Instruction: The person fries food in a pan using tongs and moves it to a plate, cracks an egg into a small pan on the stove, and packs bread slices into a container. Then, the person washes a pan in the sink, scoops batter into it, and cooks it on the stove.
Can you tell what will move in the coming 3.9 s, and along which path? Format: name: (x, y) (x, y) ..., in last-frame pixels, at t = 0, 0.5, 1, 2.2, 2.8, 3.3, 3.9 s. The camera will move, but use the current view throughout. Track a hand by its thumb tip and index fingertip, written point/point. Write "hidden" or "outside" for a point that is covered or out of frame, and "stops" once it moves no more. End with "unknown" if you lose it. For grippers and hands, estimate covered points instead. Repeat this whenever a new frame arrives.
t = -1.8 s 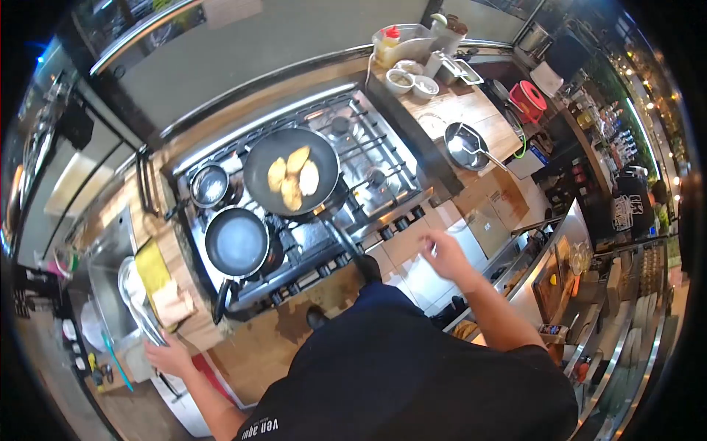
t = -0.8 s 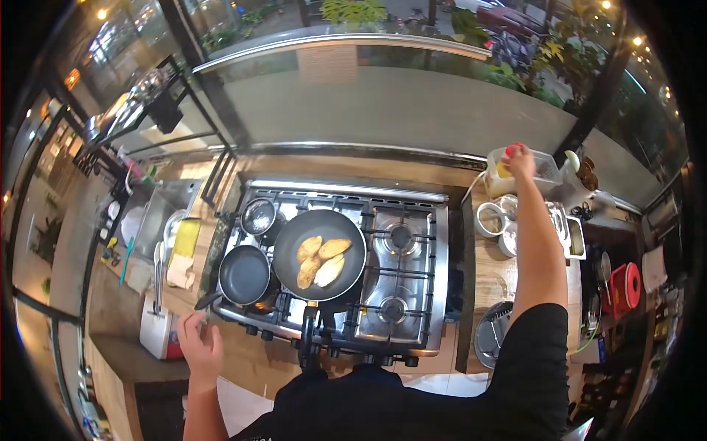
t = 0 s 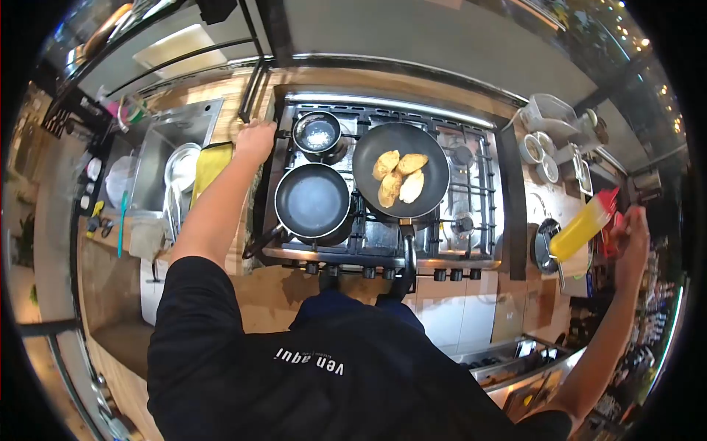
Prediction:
yellow squeeze bottle with red cap: (583, 227) (499, 331) (469, 349) (466, 367) (455, 369) (453, 369) (414, 330)
black stove knob: (313, 268) (313, 268) (311, 269) (333, 269) (333, 269) (334, 269) (315, 268)
left hand: (269, 131)/(270, 128) (292, 157)/(291, 143) (307, 258)/(319, 269) (335, 261)/(343, 273) (328, 260)/(341, 279) (327, 262)/(343, 281) (423, 362)/(430, 333)
right hand: (635, 208)/(627, 210) (528, 348)/(521, 347) (496, 365)/(488, 366) (478, 386)/(476, 385) (470, 388)/(467, 388) (467, 388)/(465, 386) (434, 375)/(432, 367)

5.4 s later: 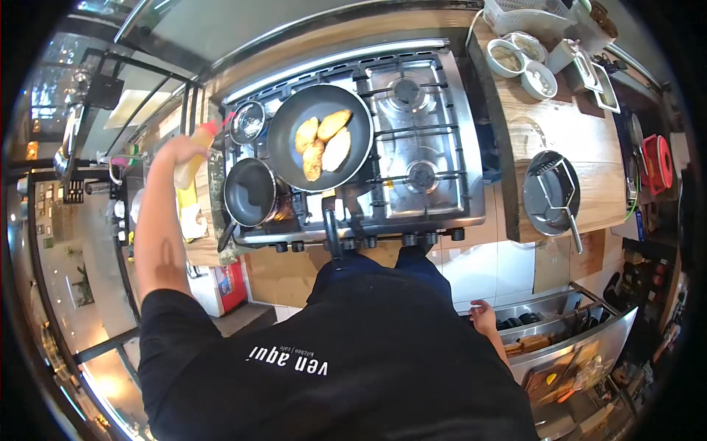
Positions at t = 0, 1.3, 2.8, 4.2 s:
yellow squeeze bottle with red cap: (196, 152) (508, 3) (511, 9) (511, 9)
left hand: (201, 159)/(193, 150) (518, 4)/outside (523, 310)/(518, 292) unknown
right hand: (471, 306)/(469, 301) (483, 302)/(482, 300) (520, 403)/(528, 397) (537, 410)/(531, 410)

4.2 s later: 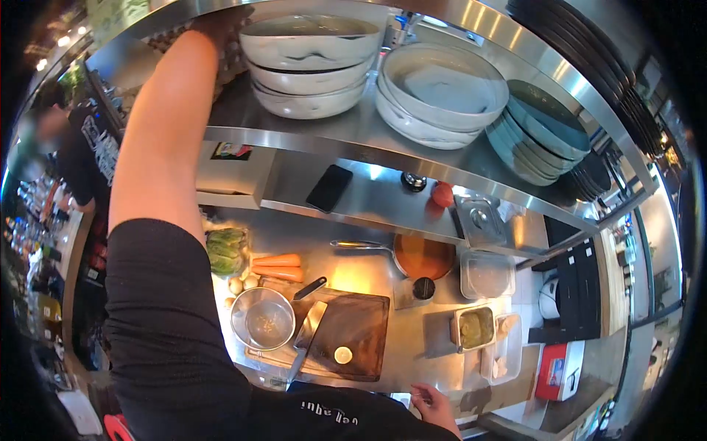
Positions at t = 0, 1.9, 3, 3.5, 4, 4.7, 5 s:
left hand: (246, 11)/outside (514, 351)/(504, 340) outside outside outside outside outside
right hand: (412, 396)/(414, 385) (502, 435)/(505, 426) outside outside outside outside outside

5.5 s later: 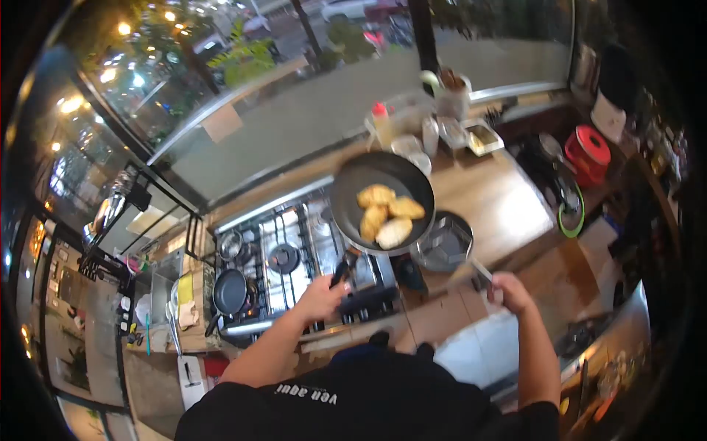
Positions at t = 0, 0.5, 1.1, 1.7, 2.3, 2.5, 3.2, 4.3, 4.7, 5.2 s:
large black frying pan: (382, 203) (412, 196) (436, 194) (343, 201) (279, 250) (278, 247) (276, 246) (316, 213) stops
white egg: (496, 295) (524, 319) (514, 325) (503, 311) (494, 246) (507, 251) (514, 242) (355, 360) (307, 347) (309, 343)
metal potato masher: (466, 258) (505, 264) (503, 274) (479, 263) (460, 202) (456, 228) (467, 228) (460, 225) stops
toasted bread slices: (388, 215) (424, 222) (441, 235) (437, 246) stops
left hand: (348, 284)/(342, 287) (374, 278)/(364, 274) (370, 270)/(361, 264) (336, 284)/(331, 289) (291, 300)/(290, 309) (292, 298)/(291, 306) (293, 301)/(294, 304) (315, 298)/(320, 296) (258, 359)/(258, 353) (240, 364)/(240, 358)
right hand: (493, 279)/(492, 290) (522, 300)/(519, 311) (516, 306)/(511, 316) (501, 294)/(499, 303) (486, 228)/(487, 239) (496, 233)/(498, 243) (508, 221)/(500, 223) (350, 345)/(349, 344) (307, 325)/(298, 333) (301, 327)/(308, 331)

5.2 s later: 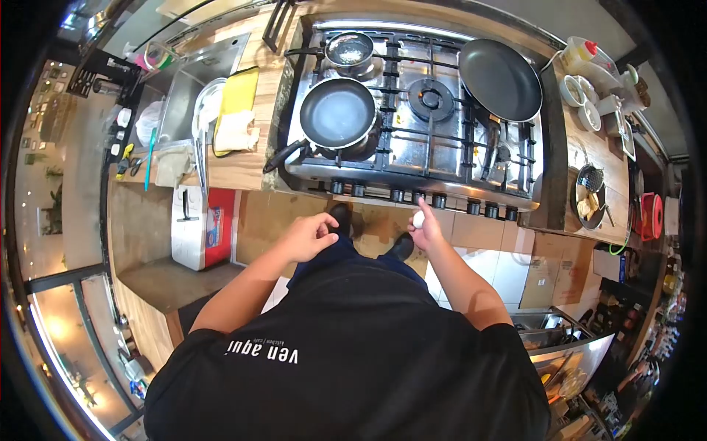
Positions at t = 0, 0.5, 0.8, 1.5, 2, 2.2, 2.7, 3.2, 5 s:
white egg: (419, 219) (324, 179) (222, 166) (179, 187) (176, 145) (233, 57) (339, 19) (343, 30) hidden
left hand: (335, 235)/(333, 224) (292, 184)/(298, 158) (222, 173)/(218, 152) (184, 186)/(175, 183) (164, 143)/(177, 134) (218, 51)/(234, 47) (335, 15)/(337, 16) (338, 28)/(345, 27) unknown
right hand: (420, 197)/(421, 202) (321, 171)/(328, 164) (223, 171)/(235, 151) (214, 185)/(216, 170) (211, 143)/(208, 129) (235, 56)/(232, 40) (342, 20)/(343, 15) (341, 31)/(350, 26) unknown

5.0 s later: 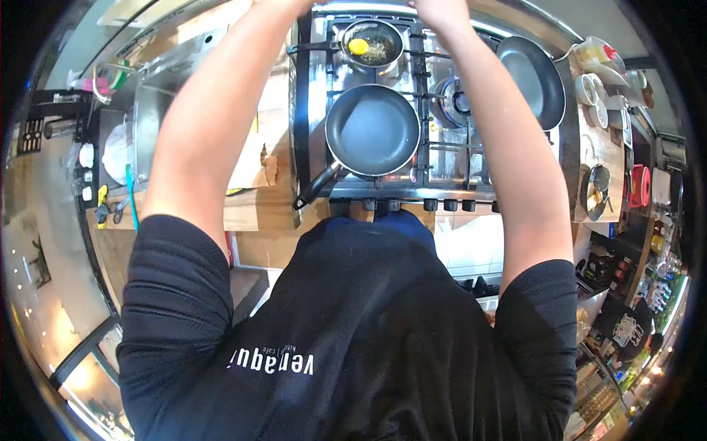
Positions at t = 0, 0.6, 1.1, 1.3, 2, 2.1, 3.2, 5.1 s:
small egg pan: (371, 44) (373, 44) (373, 43) (373, 43) (372, 43) (371, 44) (378, 46) (470, 214)
white egg: hidden (452, 50) (480, 173) (481, 176) (478, 175) (476, 175) (459, 176) hidden

